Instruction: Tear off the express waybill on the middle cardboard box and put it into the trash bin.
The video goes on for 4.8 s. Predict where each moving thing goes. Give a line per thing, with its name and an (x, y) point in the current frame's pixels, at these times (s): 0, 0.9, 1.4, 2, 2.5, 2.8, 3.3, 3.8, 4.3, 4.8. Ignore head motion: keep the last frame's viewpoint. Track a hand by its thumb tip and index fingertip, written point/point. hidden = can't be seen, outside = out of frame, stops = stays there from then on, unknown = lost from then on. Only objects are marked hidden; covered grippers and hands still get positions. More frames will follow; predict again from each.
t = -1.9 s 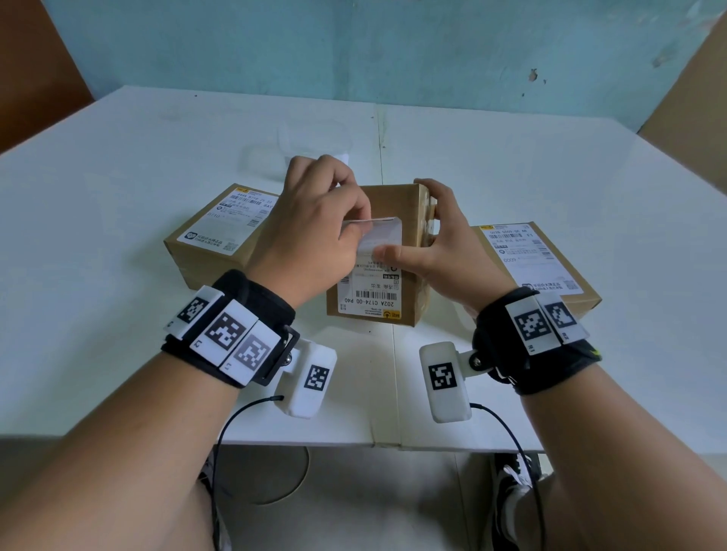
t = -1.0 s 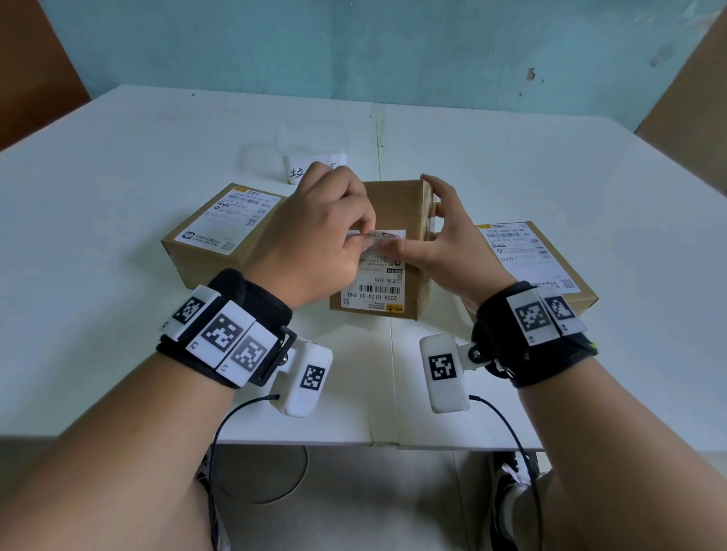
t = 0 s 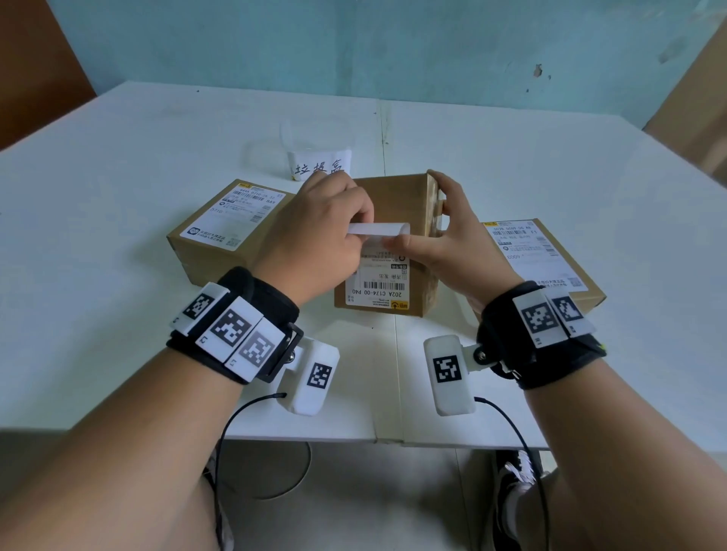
brown cardboard box: (389, 242) (395, 235) (393, 239) (393, 239) (390, 236) (385, 234) (387, 228) (381, 227) stops
white express waybill: (378, 265) (386, 254) (385, 261) (385, 263) (381, 255) (375, 254) (380, 256) (372, 247) (375, 256) (374, 260)
left hand: (351, 231)/(359, 231) (367, 225)/(376, 198) (369, 229)/(368, 232) (358, 237)/(366, 238) (373, 230)/(379, 209) (368, 221)/(363, 220) (364, 227)/(364, 226) (356, 231)/(364, 205) (364, 232)/(359, 228) (359, 241)/(356, 237)
right hand: (384, 237)/(423, 172) (394, 231)/(431, 175) (386, 233)/(430, 170) (387, 235)/(427, 171) (376, 230)/(448, 162) (372, 261)/(438, 172) (372, 248)/(420, 174) (373, 248)/(423, 175) (375, 249)/(426, 174) (368, 247)/(425, 176)

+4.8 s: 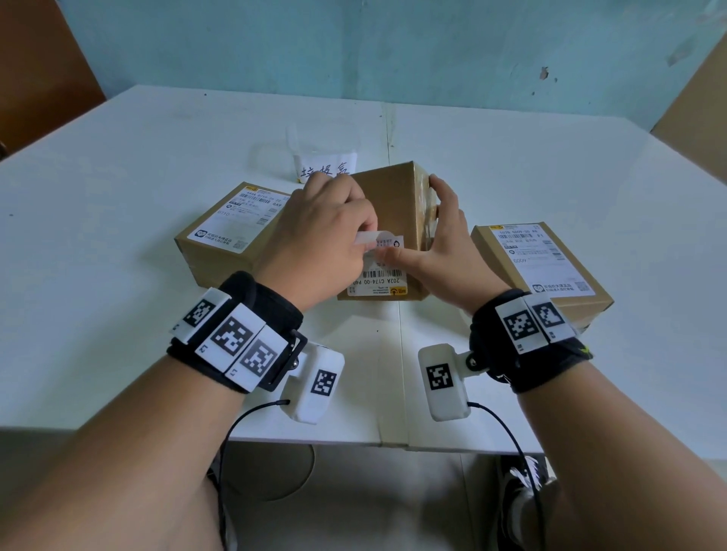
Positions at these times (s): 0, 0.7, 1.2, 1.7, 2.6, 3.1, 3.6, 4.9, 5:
white express waybill: (379, 262) (384, 247) (379, 252) (384, 253) (379, 245) (379, 250) (378, 247) stops
left hand: (364, 244)/(362, 239) (367, 241)/(380, 176) (378, 245)/(371, 216) (366, 239)/(362, 237) (371, 233)/(372, 201) (353, 225)/(366, 229) (365, 239)/(379, 196) (342, 238)/(358, 174) (339, 239)/(352, 195)
right hand: (373, 250)/(431, 179) (378, 246)/(435, 181) (376, 272)/(439, 177) (377, 268)/(442, 179) (378, 267)/(441, 181) (380, 266)/(442, 180) (379, 265)/(443, 181) (385, 262)/(446, 181) (384, 261)/(446, 182)

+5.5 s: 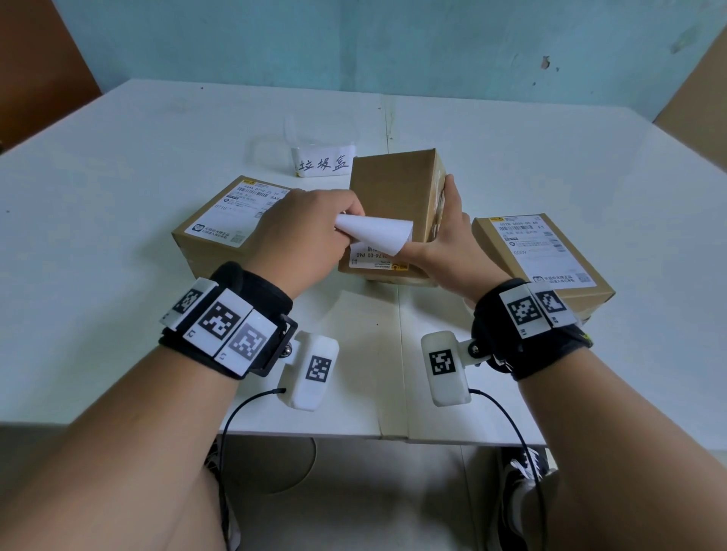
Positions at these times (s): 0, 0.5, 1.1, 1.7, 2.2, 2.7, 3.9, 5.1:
brown cardboard box: (393, 217) (397, 216) (389, 214) (384, 214) (378, 217) (385, 214) (365, 226) (371, 236)
white express waybill: (378, 239) (383, 235) (376, 233) (376, 216) (366, 221) (376, 228) (362, 221) (360, 214)
left hand: (338, 234)/(360, 231) (349, 234)/(362, 230) (384, 214)/(359, 152) (335, 204)/(354, 180) (348, 196)/(333, 176) (358, 198)/(358, 201) (341, 172)/(343, 175) (340, 164)/(343, 166)
right hand: (380, 246)/(451, 174) (378, 239)/(445, 171) (382, 247)/(447, 175) (377, 250)/(440, 170) (373, 257)/(437, 166) (377, 250)/(442, 169) (363, 274)/(421, 176) (377, 239)/(416, 182)

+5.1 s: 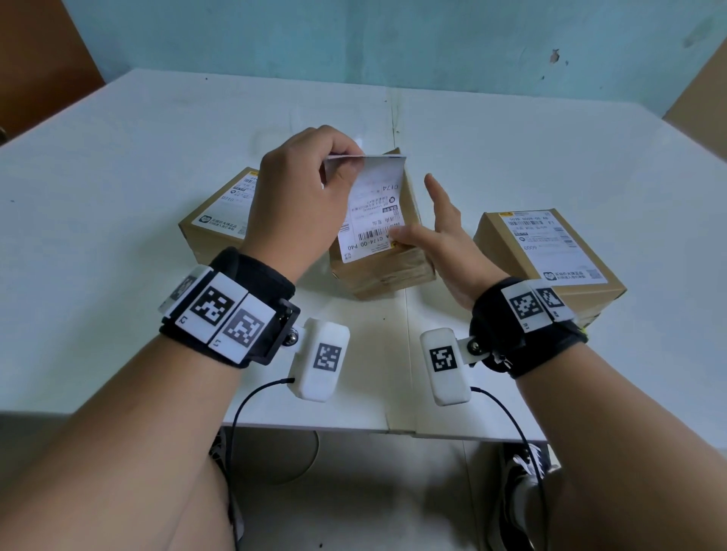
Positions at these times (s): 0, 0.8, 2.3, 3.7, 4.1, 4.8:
brown cardboard box: (379, 229) (375, 228) (378, 238) (380, 249) stops
white express waybill: (370, 207) (373, 201) (360, 190) (363, 187) (380, 192) (366, 170)
left hand: (350, 155)/(353, 157) (351, 150)/(356, 153) (331, 136)/(335, 140) (370, 184)/(348, 155) (400, 204)/(361, 151) (334, 159)/(343, 140)
right hand: (386, 232)/(425, 175) (389, 235)/(413, 185) (388, 236)/(410, 196) (397, 208)/(421, 176) (388, 194)/(413, 175) (404, 180)/(398, 182)

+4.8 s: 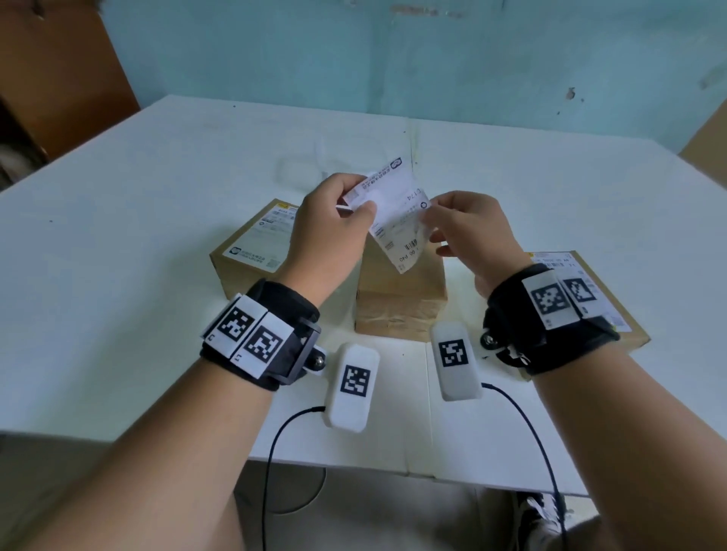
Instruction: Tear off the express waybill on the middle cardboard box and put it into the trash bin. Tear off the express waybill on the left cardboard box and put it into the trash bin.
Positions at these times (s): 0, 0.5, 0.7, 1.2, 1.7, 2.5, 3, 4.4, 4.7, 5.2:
brown cardboard box: (401, 284) (401, 284) (401, 284) (401, 284) (401, 284) (401, 284) (401, 284) (401, 277) (396, 281) (498, 207)
white express waybill: (393, 211) (368, 100) (353, 136) (351, 162) (389, 175) (408, 197) (412, 216) (429, 215) stops
left hand: (363, 201)/(373, 183) (340, 88)/(348, 80) (327, 124)/(331, 125) (330, 146)/(335, 146) (371, 155)/(371, 151) (398, 194)/(401, 187) (396, 223)/(383, 219) (409, 250)/(401, 213) (394, 254)/(364, 231) (459, 164)/(431, 144)
right hand: (429, 220)/(424, 224) (403, 106)/(388, 100) (384, 147)/(372, 145) (374, 172)/(366, 175) (417, 189)/(407, 196) (438, 203)/(448, 205) (443, 216)/(436, 215) (433, 256)/(439, 263) (413, 268)/(417, 280) (500, 190)/(499, 215)

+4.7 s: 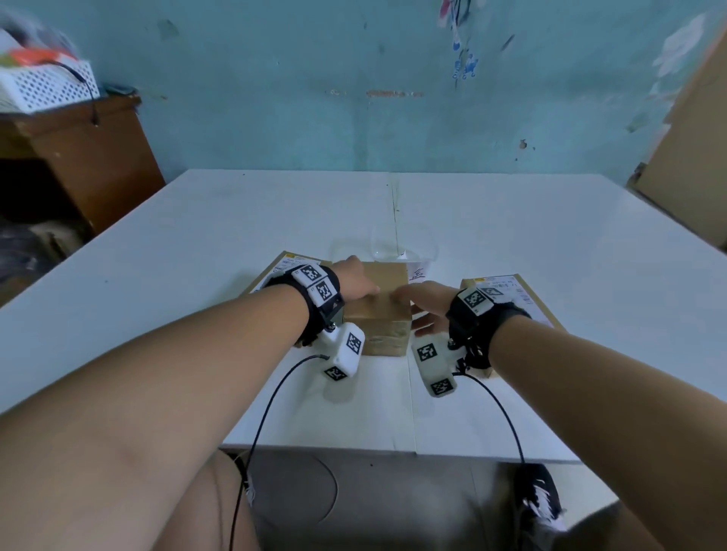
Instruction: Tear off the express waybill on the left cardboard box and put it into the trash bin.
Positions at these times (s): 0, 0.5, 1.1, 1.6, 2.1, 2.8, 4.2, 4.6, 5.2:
brown cardboard box: (377, 307) (438, 250) (508, 252) (507, 295) (487, 283) stops
brown cardboard box with label: (509, 310) (509, 310) (480, 329) (410, 334) (404, 332) (399, 302) (451, 300) (446, 299) (418, 304)
clear plastic trash bin with handwritten label: (402, 252) (402, 252) (402, 252) (402, 252) (402, 252) (402, 252) (401, 257) (351, 270) (351, 281)
brown cardboard box with label: (279, 281) (279, 281) (279, 281) (279, 281) (279, 281) (279, 281) (279, 281) (252, 287) (229, 300)
left hand: (376, 287)/(353, 271) (415, 220)/(396, 206) (500, 294)/(466, 306) (423, 328)/(399, 324) (413, 317)/(389, 301) (393, 285)/(373, 250) (379, 278)/(380, 256) (302, 278)/(318, 283) (355, 263)/(358, 249)
right hand: (392, 297)/(397, 306) (448, 235)/(451, 253) (519, 235)/(515, 256) (519, 276)/(514, 296) (478, 261)/(471, 257) (420, 278)/(423, 251) (440, 269)/(458, 243) (435, 270)/(451, 247) (406, 276)/(422, 250)

